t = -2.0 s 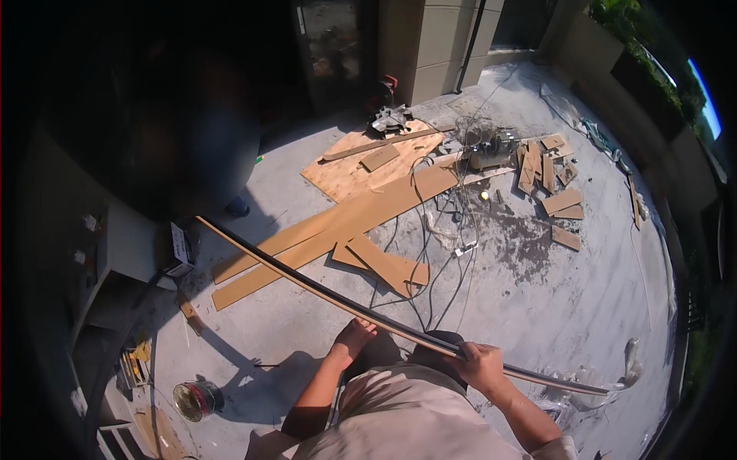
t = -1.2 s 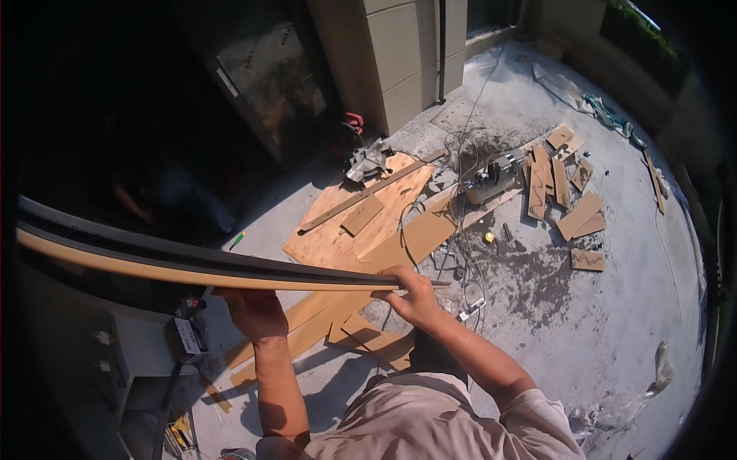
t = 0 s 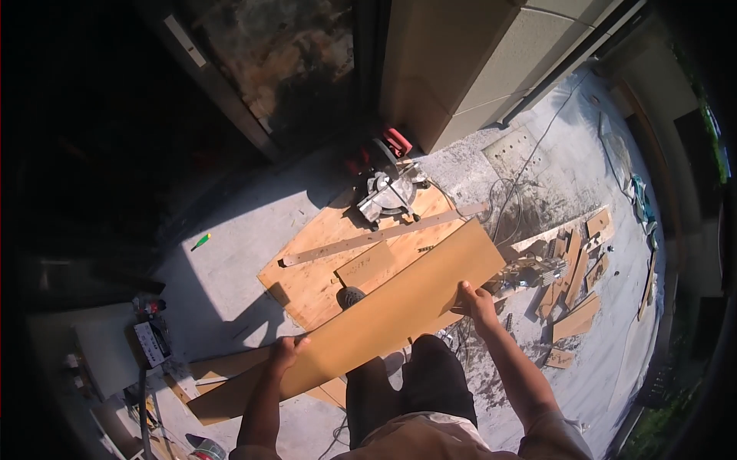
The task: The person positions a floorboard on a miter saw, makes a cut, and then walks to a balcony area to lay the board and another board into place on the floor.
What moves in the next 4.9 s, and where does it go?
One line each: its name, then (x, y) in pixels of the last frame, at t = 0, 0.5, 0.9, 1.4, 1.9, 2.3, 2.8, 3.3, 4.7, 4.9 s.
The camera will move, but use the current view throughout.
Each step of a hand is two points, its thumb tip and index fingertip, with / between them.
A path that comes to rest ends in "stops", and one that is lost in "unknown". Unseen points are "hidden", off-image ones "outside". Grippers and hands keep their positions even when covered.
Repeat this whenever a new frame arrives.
long tan floorboard with black grooved edge: (374, 322) (346, 257) (347, 243) (347, 235) (345, 237) (348, 238) (349, 235) (356, 228) (353, 231) (349, 237)
red miter saw: (386, 178) (386, 178) (386, 178) (386, 178) (386, 178) (386, 178) (386, 178) (386, 178) (391, 154) (391, 166)
left hand: (307, 340)/(298, 341) (306, 270)/(296, 278) (314, 253)/(306, 259) (310, 250)/(303, 255) (311, 251)/(304, 252) (312, 251)/(305, 258) (357, 220)/(347, 216) (365, 216)/(360, 214) (371, 211)/(362, 214) (364, 215)/(355, 220)
right hand: (465, 282)/(456, 288) (401, 228)/(398, 242) (394, 216)/(392, 226) (391, 211)/(390, 220) (390, 212)/(391, 222) (392, 211)/(390, 217) (390, 213)/(389, 218) (410, 216)/(413, 203) (388, 122)/(388, 121) (402, 144)/(400, 136)

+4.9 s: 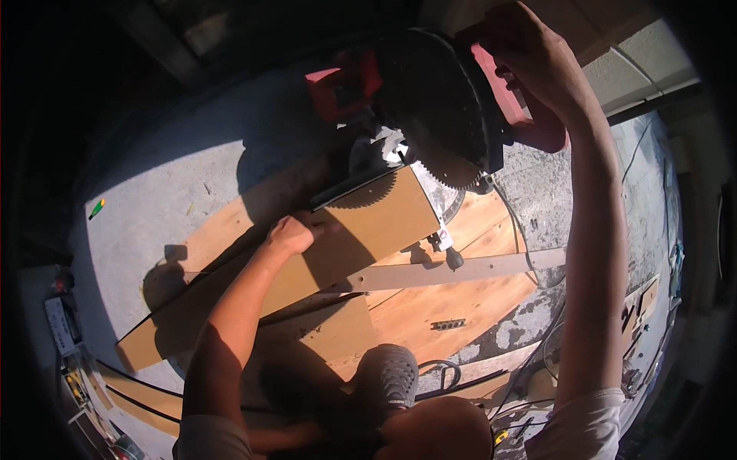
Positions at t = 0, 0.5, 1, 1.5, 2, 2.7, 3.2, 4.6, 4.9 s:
long tan floorboard with black grooved edge: (288, 264) (296, 265) (292, 265) (263, 277) (274, 274) (276, 271) (277, 268) (284, 261) (283, 261)
red miter saw: (432, 115) (441, 150) (447, 152) (439, 142) (433, 129) (443, 122) stops
left hand: (333, 224)/(313, 228) (340, 227)/(311, 225) (339, 223)/(314, 222) (346, 221)/(318, 216) (339, 220)/(313, 228) (237, 271)/(223, 277) (230, 274)/(219, 276) (397, 258)/(385, 212) (393, 252)/(390, 208)
right hand: (496, 44)/(493, 24) (525, 168)/(539, 136) (530, 184)/(545, 150) (534, 150)/(539, 109) (523, 99)/(519, 62) (536, 78)/(533, 50) (529, 85)/(531, 53) (532, 92)/(532, 58) (532, 94)/(533, 59)

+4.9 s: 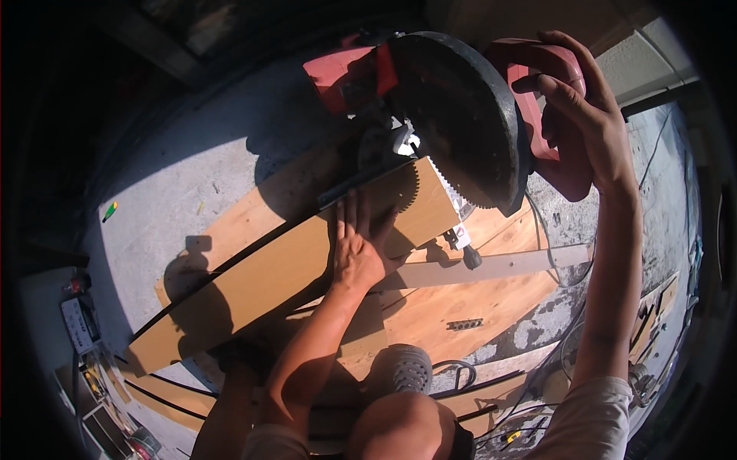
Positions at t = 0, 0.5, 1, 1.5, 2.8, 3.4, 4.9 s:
red miter saw: (449, 117) (450, 124) (454, 134) (455, 141) (462, 134) (457, 141) (452, 141)
right hand: (549, 78)/(548, 37) (551, 111)/(557, 63) (550, 140)/(561, 84) (553, 161)/(566, 105) (555, 133)/(566, 75) (553, 156)/(567, 97) (554, 153)/(568, 102)

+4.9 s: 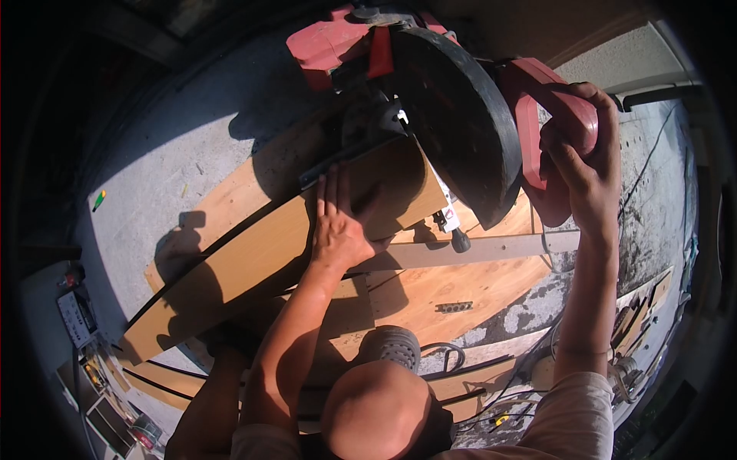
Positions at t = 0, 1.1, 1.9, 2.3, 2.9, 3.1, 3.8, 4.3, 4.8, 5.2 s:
long tan floorboard with black grooved edge: (271, 247) (273, 246) (272, 249) (262, 255) (262, 257) (263, 257) (266, 256) (263, 260) (253, 264) (260, 254)
red miter saw: (443, 121) (441, 131) (447, 135) (447, 120) (448, 118) (450, 119) (448, 132) (447, 135) (404, 69) (413, 56)
left hand: (388, 231)/(386, 183) (385, 240)/(380, 190) (388, 237)/(368, 218) (391, 234)/(375, 209) (394, 231)/(389, 183) unknown
right hand: (556, 141)/(574, 87) (543, 187)/(568, 149) (530, 205)/(558, 182) (551, 171)/(575, 132) (556, 145)/(576, 102) (555, 156)/(574, 115) (539, 191)/(570, 163) (537, 197)/(566, 172) outside outside

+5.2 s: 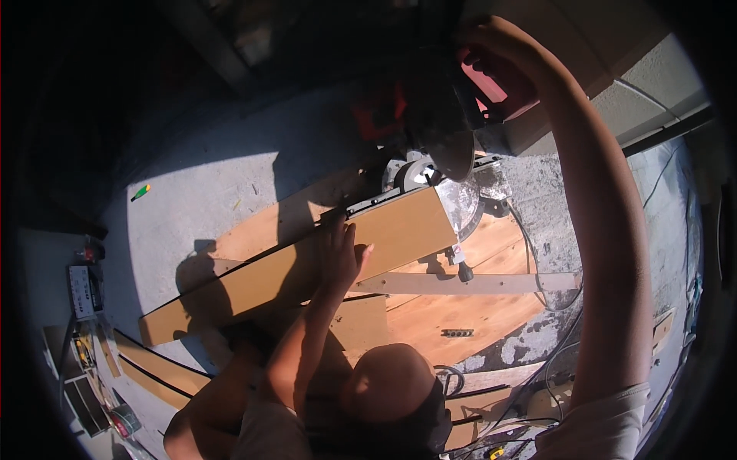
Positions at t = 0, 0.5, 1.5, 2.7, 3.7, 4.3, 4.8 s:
long tan floorboard with black grooved edge: (299, 264) (301, 279) hidden hidden hidden hidden outside
red miter saw: (438, 127) (423, 125) (404, 131) (404, 131) (404, 131) hidden hidden
left hand: (371, 248)/(353, 225) (315, 260)/(303, 258) (87, 321)/(106, 312) unknown

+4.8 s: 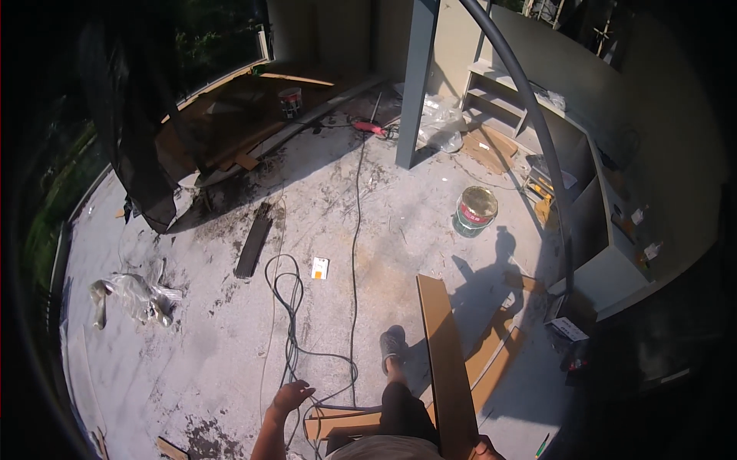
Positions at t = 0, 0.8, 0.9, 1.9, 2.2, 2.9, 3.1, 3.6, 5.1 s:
long tan floorboard with black grooved edge: (450, 379) (430, 229) (430, 222) (393, 104) (385, 93) (378, 77) (375, 70) (351, 57) (356, 54)
left hand: (317, 391)/(311, 387) (334, 275)/(337, 281) (331, 255)/(333, 261) (342, 8)/(354, 1) (356, 6)/(361, 6) (352, 42)/(351, 42) (333, 86)/(329, 90) (323, 90)/(323, 93) (314, 2)/(314, 0)
right hand: (472, 428)/(471, 438) (460, 242)/(465, 260) (457, 234)/(463, 250) (404, 100)/(410, 111) (391, 93)/(397, 104) (377, 75)/(382, 83) (368, 71)/(373, 78) (341, 57)/(345, 64) (358, 49)/(362, 55)

